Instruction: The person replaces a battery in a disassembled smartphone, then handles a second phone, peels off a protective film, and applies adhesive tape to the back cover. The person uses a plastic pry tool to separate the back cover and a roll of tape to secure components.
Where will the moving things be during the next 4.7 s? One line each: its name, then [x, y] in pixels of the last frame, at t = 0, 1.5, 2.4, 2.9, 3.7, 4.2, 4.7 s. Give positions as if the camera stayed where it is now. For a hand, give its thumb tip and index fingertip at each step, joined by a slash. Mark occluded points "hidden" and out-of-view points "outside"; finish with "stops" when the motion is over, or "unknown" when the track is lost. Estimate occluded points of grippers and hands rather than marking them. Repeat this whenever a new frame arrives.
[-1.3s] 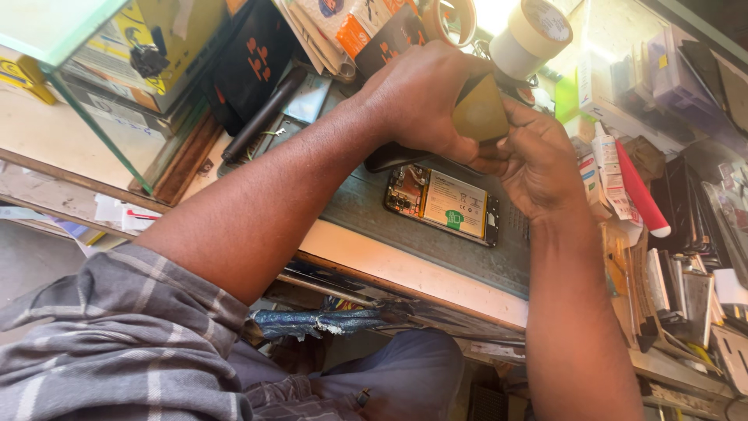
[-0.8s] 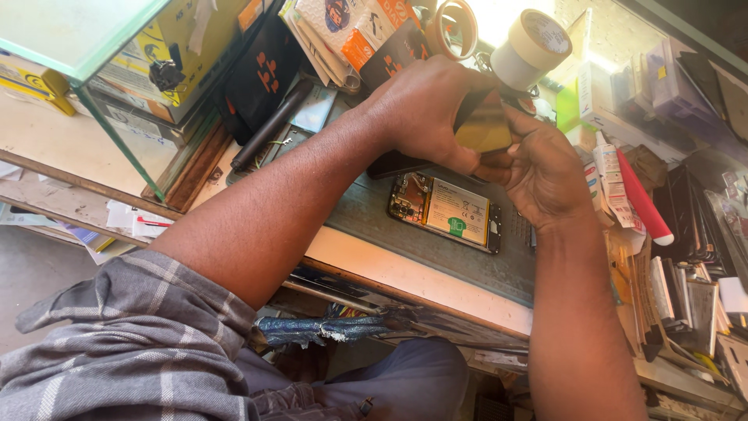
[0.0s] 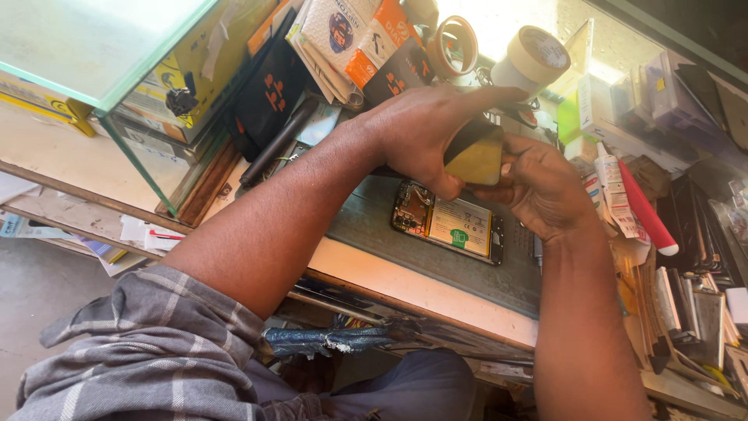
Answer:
flat pry tool with wrapped handle: hidden [513, 189] [547, 167] [511, 180] [493, 155] [510, 172] [509, 179]
left hand: [454, 188]/[523, 83] [455, 177]/[485, 123] [460, 179]/[483, 107] [453, 178]/[472, 114] [452, 181]/[460, 121] [451, 195]/[473, 126] [445, 199]/[468, 141]
right hand: [505, 164]/[472, 140] [542, 143]/[537, 133] [566, 119]/[542, 138] [505, 139]/[486, 140] [496, 141]/[494, 147] [504, 147]/[492, 149] [502, 141]/[491, 142]

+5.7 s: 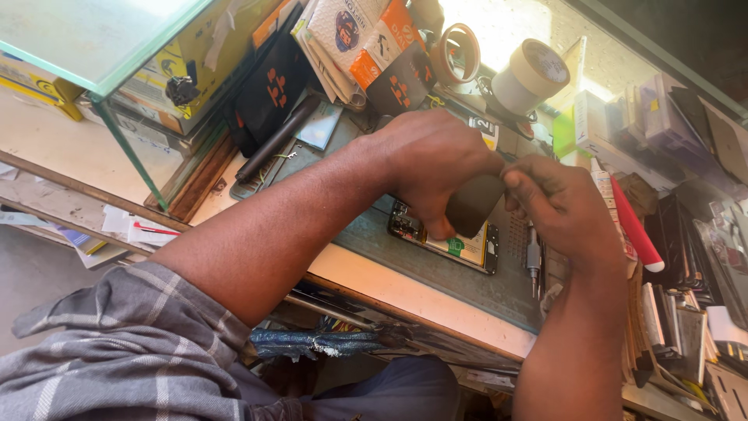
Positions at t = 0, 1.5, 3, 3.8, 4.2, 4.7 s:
black-screen smartphone body: [472, 201] [458, 114] [455, 128] [469, 129] [474, 135] [476, 133]
flat pry tool with wrapped handle: [513, 184] [511, 173] [496, 181] [529, 165] [513, 143] [515, 142]
left hand: [439, 232]/[481, 179] [464, 76]/[469, 58] [476, 131]/[469, 83] [488, 139]/[470, 51] [496, 148]/[473, 51] [498, 150]/[477, 53]
right hand: [507, 177]/[501, 180] [509, 169]/[497, 159] [491, 176]/[489, 167] [531, 134]/[525, 122] [507, 129]/[506, 118] [512, 131]/[514, 116]

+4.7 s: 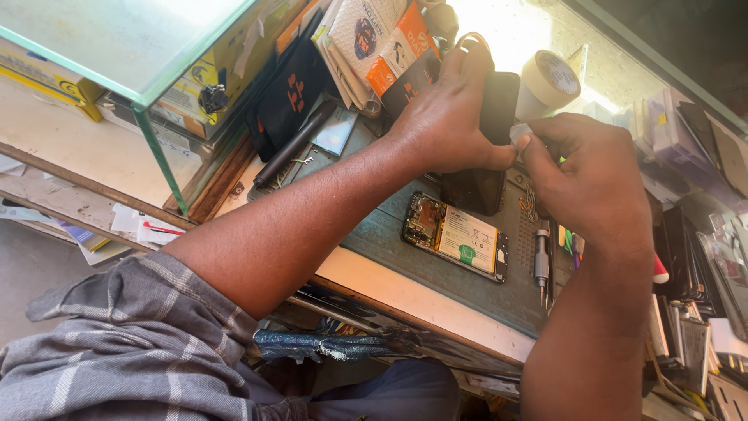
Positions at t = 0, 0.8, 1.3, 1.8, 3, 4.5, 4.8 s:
black-screen smartphone body: [486, 140] [492, 142] [488, 118] [499, 130] [447, 248] [449, 226] [449, 226]
dark red phone back cover: hidden hidden [509, 118] [505, 131] [469, 232] [489, 183] [491, 183]
flat pry tool with wrapped handle: [526, 150] [540, 167] [537, 174] hidden hidden hidden hidden
left hand: [508, 158]/[489, 62] [509, 163]/[501, 81] [507, 104]/[492, 51] [500, 130]/[499, 79] [423, 243]/[438, 203] [492, 189]/[440, 177] [493, 184]/[443, 171]
right hand: [524, 139]/[525, 125] [525, 127]/[517, 125] [540, 124]/[508, 140] [509, 182]/[517, 132] [492, 226]/[488, 191] [514, 187]/[522, 160] [515, 187]/[517, 158]

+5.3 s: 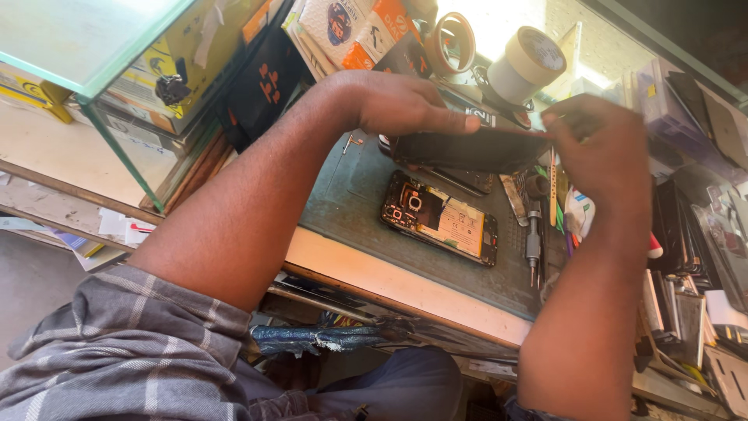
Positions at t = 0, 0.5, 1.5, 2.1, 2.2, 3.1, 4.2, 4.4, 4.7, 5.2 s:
dark red phone back cover: [470, 149] [467, 108] [498, 104] [511, 99] [502, 97] [452, 144] [448, 150] [446, 151] [446, 151] [446, 157]
tiny thin phone side button: hidden [446, 203] [468, 138] [478, 130] [484, 128] hidden hidden hidden hidden hidden
left hand: [471, 131]/[435, 130] [463, 77]/[446, 117] [486, 102]/[475, 117] [493, 105]/[487, 102] [483, 87]/[480, 113] [473, 56]/[455, 120] [480, 84]/[458, 128] [480, 86]/[456, 130] [482, 91]/[451, 130] [448, 132]/[449, 143]
right hand: [548, 123]/[552, 112] [466, 204]/[457, 192] [478, 145]/[483, 132] [502, 139]/[502, 130] [503, 133]/[504, 125] [479, 123]/[485, 118] [468, 127]/[477, 128] [465, 126]/[475, 129] [463, 122]/[478, 128] [468, 121]/[479, 115]

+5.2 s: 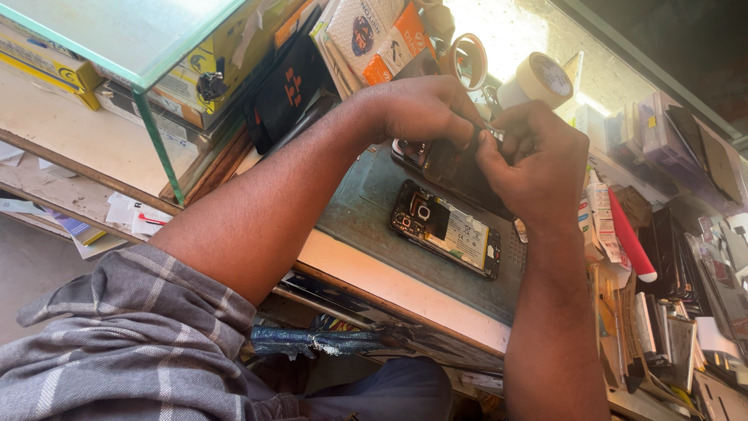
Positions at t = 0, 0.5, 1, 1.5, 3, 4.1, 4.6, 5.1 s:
left hand: [465, 145]/[464, 155] [468, 141]/[472, 138] [464, 124]/[466, 124] [466, 124]/[469, 125] [468, 127]/[459, 114] [468, 127]/[457, 106] [471, 132]/[453, 105] [470, 136]/[455, 106]

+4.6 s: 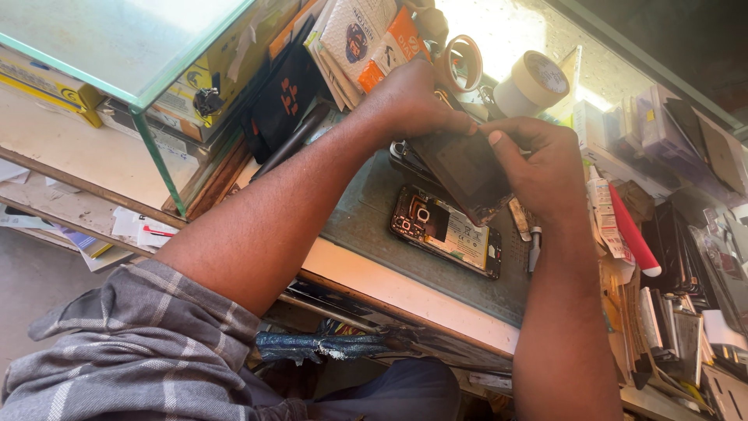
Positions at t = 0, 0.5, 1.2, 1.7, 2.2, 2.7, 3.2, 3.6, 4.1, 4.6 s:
dark red phone back cover: [464, 167] [464, 171] [458, 172] [459, 175] [455, 174] [452, 196] stops
left hand: [467, 132]/[450, 106] [467, 136]/[452, 106] [462, 133]/[450, 111] [458, 133]/[445, 120] [456, 139]/[438, 127] [445, 159]/[424, 149] [442, 159]/[434, 154] [443, 154]/[435, 151] [446, 153]/[426, 152] [448, 151]/[425, 155]
right hand: [496, 136]/[486, 129] [484, 143]/[482, 127] [479, 142]/[478, 129] [479, 148]/[482, 136] [474, 151]/[476, 135] [464, 179]/[467, 173] [464, 176]/[463, 169] [463, 175]/[463, 170] [463, 174]/[468, 172] [464, 176]/[469, 170]

